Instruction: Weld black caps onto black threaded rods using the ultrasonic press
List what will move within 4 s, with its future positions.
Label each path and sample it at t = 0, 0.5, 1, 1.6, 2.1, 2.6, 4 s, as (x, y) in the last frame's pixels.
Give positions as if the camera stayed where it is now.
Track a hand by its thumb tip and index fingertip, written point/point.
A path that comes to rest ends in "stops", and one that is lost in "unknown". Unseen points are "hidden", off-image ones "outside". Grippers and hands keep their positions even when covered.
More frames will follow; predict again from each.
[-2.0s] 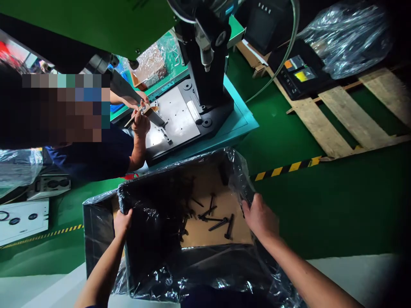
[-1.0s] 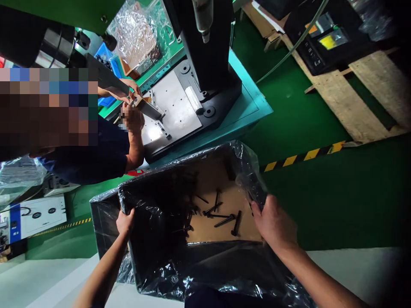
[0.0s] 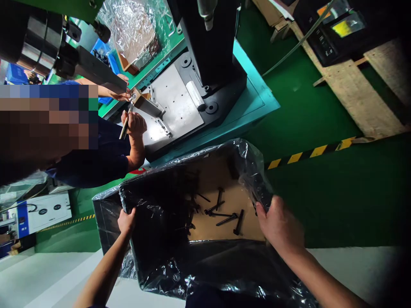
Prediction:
black plastic-lined crate of rods: (198, 219) (198, 219) (198, 219) (199, 220) (199, 220) (199, 220) (194, 231)

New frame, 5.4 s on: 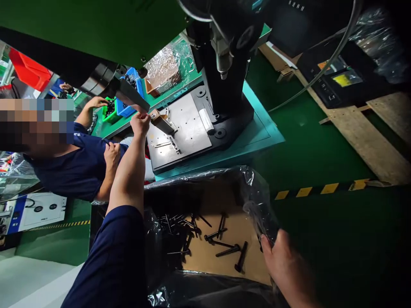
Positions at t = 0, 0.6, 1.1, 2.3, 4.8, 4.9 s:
black plastic-lined crate of rods: (202, 241) (204, 237) (204, 239) (204, 256) (201, 282) (198, 284)
left hand: (148, 117)/(147, 116) (150, 116)/(146, 114) (140, 118)/(143, 118) (165, 182)/(156, 166) outside outside
right hand: (263, 233)/(272, 240) (263, 233)/(270, 237) (263, 233)/(270, 234) (263, 233)/(267, 233) outside outside

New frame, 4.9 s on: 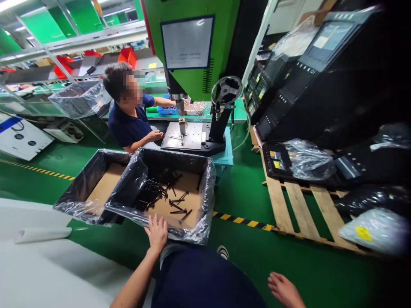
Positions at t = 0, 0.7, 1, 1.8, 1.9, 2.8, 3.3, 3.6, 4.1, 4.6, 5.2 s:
black plastic-lined crate of rods: (167, 193) (162, 190) stops
left hand: (164, 223)/(164, 218) (121, 191)/(117, 187) stops
right hand: (270, 271)/(270, 272) (210, 268)/(215, 270) (203, 270)/(207, 273) (192, 266)/(193, 268) (192, 266)/(193, 268) (189, 264)/(191, 266) (194, 265)/(195, 266) (196, 265)/(197, 267) (196, 266)/(197, 268) (194, 265)/(195, 267) (193, 261)/(195, 265)

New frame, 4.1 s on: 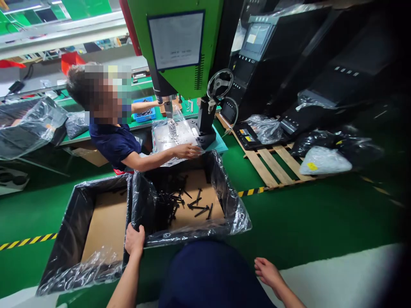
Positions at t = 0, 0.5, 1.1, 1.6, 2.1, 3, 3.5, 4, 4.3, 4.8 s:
right hand: (254, 258)/(254, 259) (253, 257)/(252, 258) (250, 255)/(252, 257) (250, 255)/(251, 258) (242, 254)/(242, 256) (238, 250)/(239, 252) unknown

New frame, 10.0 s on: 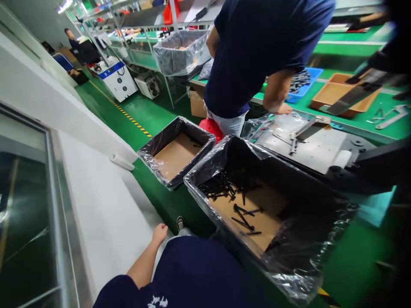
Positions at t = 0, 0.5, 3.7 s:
left hand: (166, 227)/(166, 228) (147, 203)/(146, 206) (232, 80)/(234, 82)

